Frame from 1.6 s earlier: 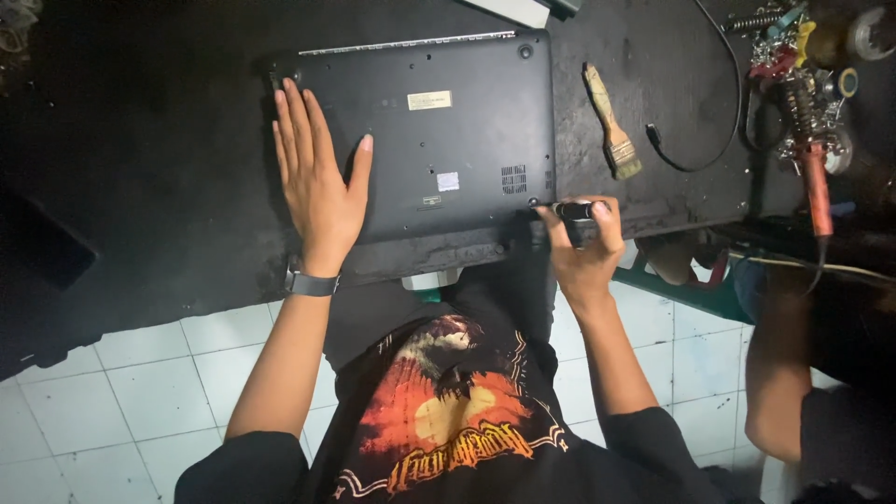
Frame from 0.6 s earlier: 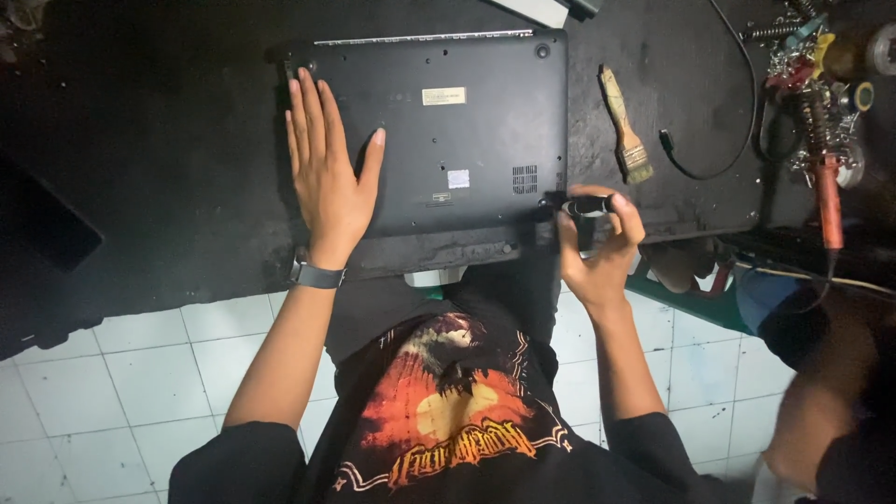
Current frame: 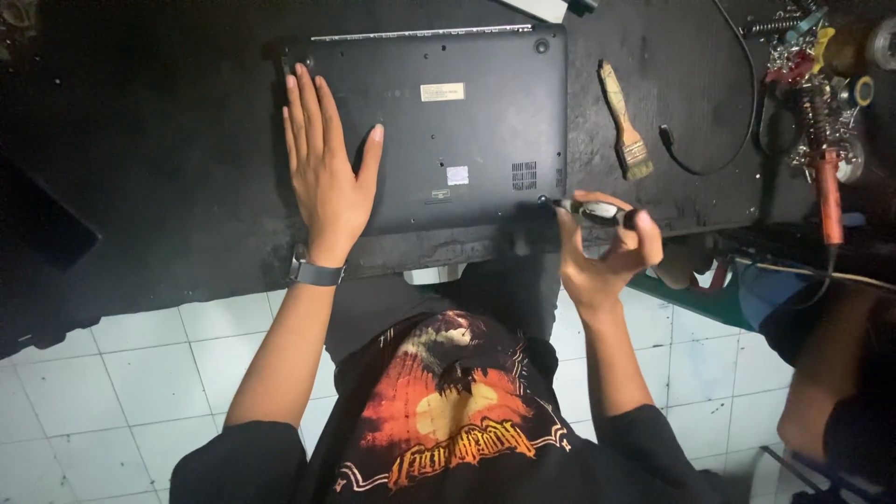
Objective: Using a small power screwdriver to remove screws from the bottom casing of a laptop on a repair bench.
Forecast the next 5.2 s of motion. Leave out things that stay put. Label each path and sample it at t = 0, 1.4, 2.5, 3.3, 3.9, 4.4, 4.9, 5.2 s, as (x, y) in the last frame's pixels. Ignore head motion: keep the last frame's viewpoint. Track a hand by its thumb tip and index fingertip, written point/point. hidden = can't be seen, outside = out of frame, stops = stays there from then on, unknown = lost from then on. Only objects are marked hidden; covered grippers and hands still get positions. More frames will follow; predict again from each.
small black and silver screwdriver: (599, 213) (493, 165) (451, 190) (418, 228) (609, 18) (579, 7) (487, 7) (454, 21)
right hand: (560, 209)/(633, 221) (473, 176)/(521, 158) (437, 204)/(464, 169) (401, 233)/(402, 232) (587, 29)/(663, 4) (572, 26)/outside (466, 26)/outside (428, 41)/outside

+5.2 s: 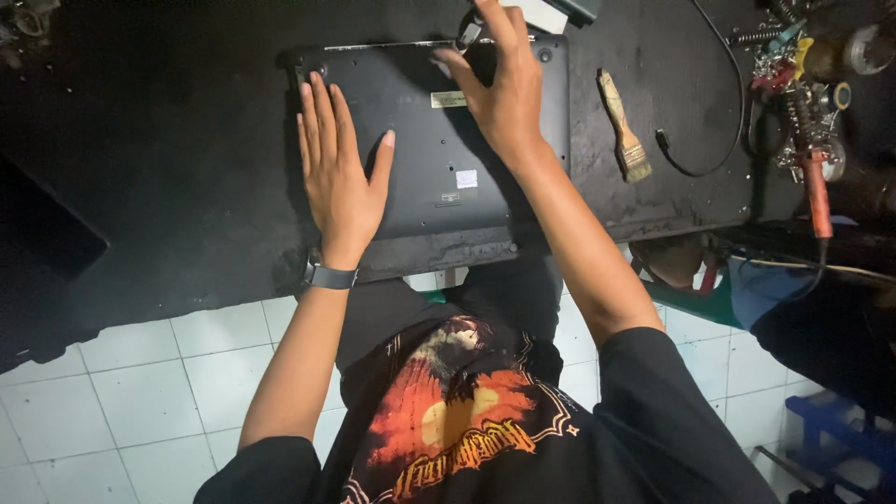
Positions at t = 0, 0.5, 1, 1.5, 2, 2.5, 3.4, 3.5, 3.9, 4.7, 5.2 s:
small black and silver screwdriver: (469, 29) (461, 36) (361, 18) (343, 42) (364, 69) (308, 145) (321, 196) (326, 219) (328, 227) (516, 219) (627, 208)
left hand: (390, 131)/(333, 85) (389, 131)/(332, 85) (386, 132)/(329, 84) (383, 133)/(330, 87) (321, 236)/(328, 104) (317, 232)/(322, 99) (315, 232)/(307, 85) (315, 228)/(308, 84) (319, 220)/(312, 81) (342, 216)/(331, 73) (344, 214)/(333, 71)
right hand: (442, 48)/outside (458, 53)/(468, 12) (357, 43)/outside (358, 63)/(335, 13) (350, 95)/(387, 36) (312, 169)/(305, 125) (314, 221)/(328, 167) (328, 237)/(332, 199) (334, 240)/(324, 218) (491, 212)/(495, 211) (594, 210)/(664, 212)

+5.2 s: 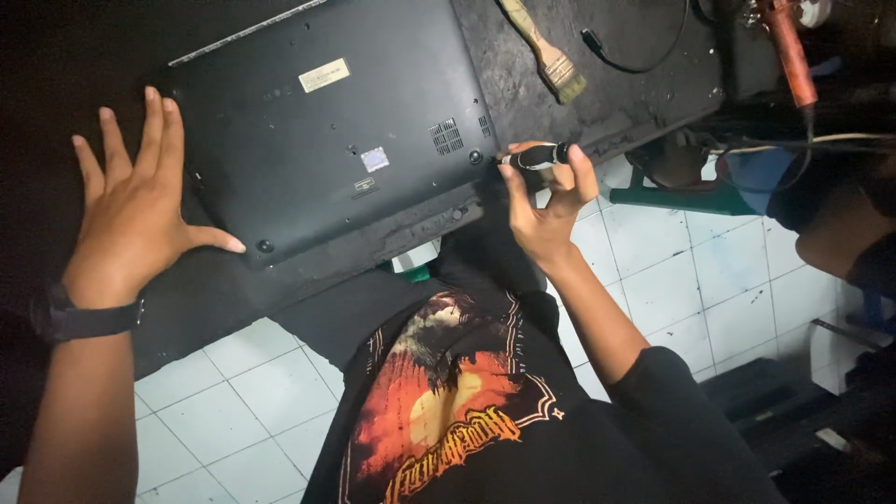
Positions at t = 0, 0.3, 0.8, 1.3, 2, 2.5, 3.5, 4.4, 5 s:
small black and silver screwdriver: (536, 157) (515, 159) (548, 107) (516, 83) (494, 106) (505, 99) (486, 107) stops
right hand: (509, 165)/(569, 155) (492, 161)/(536, 155) (513, 115)/(588, 101) (490, 98)/(541, 69) (490, 112)/(513, 94) (492, 109)/(528, 90) (476, 112)/(500, 98) (475, 115)/(499, 94) (475, 113)/(509, 91)

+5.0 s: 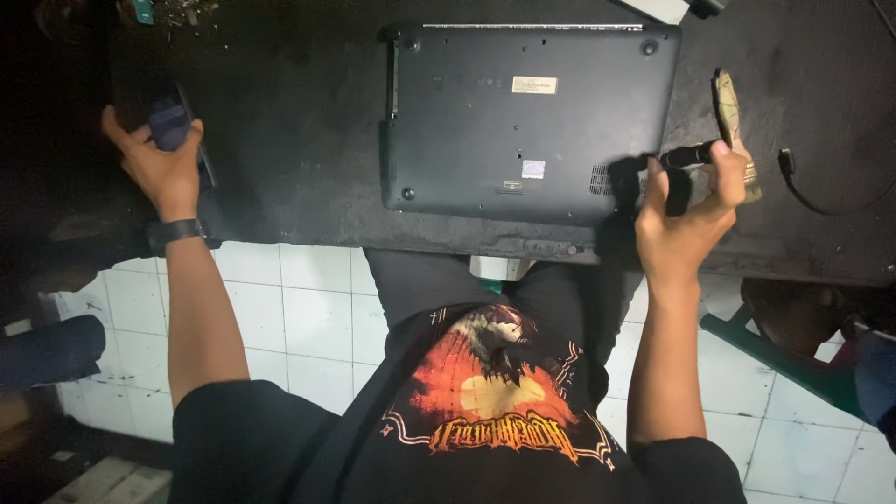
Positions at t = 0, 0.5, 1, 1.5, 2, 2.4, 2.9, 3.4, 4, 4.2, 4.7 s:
small black and silver screwdriver: (686, 157) (680, 163) (681, 166) (682, 166) (670, 161) (691, 161) (533, 135) (540, 135) (562, 138) (532, 159) (526, 158)
black smartphone: (171, 132) (131, 120) (130, 119) (130, 119) (132, 118) (134, 116) (135, 123) (138, 123) (141, 124) (136, 124) (134, 121)
left hand: (198, 128)/(109, 108) (164, 123)/(62, 98) (162, 125)/(65, 94) (164, 126)/(67, 94) (164, 124)/(74, 95) (167, 124)/(83, 96) (168, 129)/(82, 102) (168, 130)/(88, 104) (168, 129)/(102, 110) (168, 130)/(92, 108) (165, 127)/(86, 105)
right hand: (661, 162)/(716, 155) (660, 168)/(710, 162) (657, 172)/(707, 168) (653, 168)/(711, 168) (653, 167)/(693, 159) (665, 163)/(727, 160) (528, 147)/(543, 122) (526, 150)/(562, 122) (538, 152)/(587, 122) (522, 158)/(542, 145) (521, 164)/(535, 153)

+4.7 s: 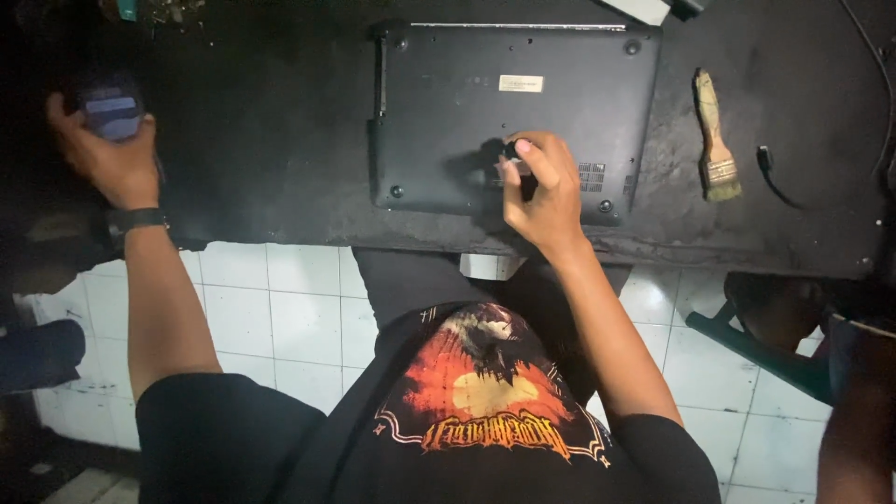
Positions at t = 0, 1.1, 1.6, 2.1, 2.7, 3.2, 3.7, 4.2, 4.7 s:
black smartphone: (113, 118) (76, 116) (95, 118) (98, 115) (85, 126) (95, 114) (84, 107) stops
left hand: (146, 124)/(62, 100) (82, 117)/(56, 100) (86, 116)/(70, 99) (114, 127)/(37, 113) (104, 115)/(44, 120) (58, 120)/(62, 92) (125, 137)/(39, 107) (66, 118)/(39, 96) (58, 121)/(46, 97)

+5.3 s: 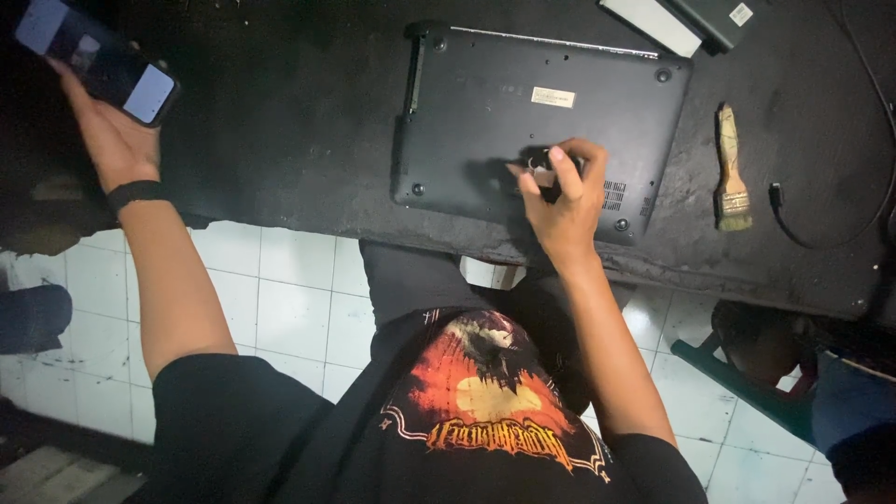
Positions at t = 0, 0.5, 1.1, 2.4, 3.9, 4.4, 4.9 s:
small black and silver screwdriver: (540, 161) (543, 164) (541, 164) (395, 186) (392, 196) stops
left hand: (60, 81)/(78, 38) (66, 86)/(76, 45) (68, 81)/(75, 43) (61, 90)/(63, 55) (50, 88)/(70, 44) (53, 87)/(62, 48) (51, 82)/(76, 37)
right hand: (527, 165)/(553, 157) (536, 166)/(559, 156) (526, 168)/(552, 155) (398, 187)/(386, 168) (430, 191)/(364, 188) (433, 191)/(368, 187) (431, 194)/(358, 191)

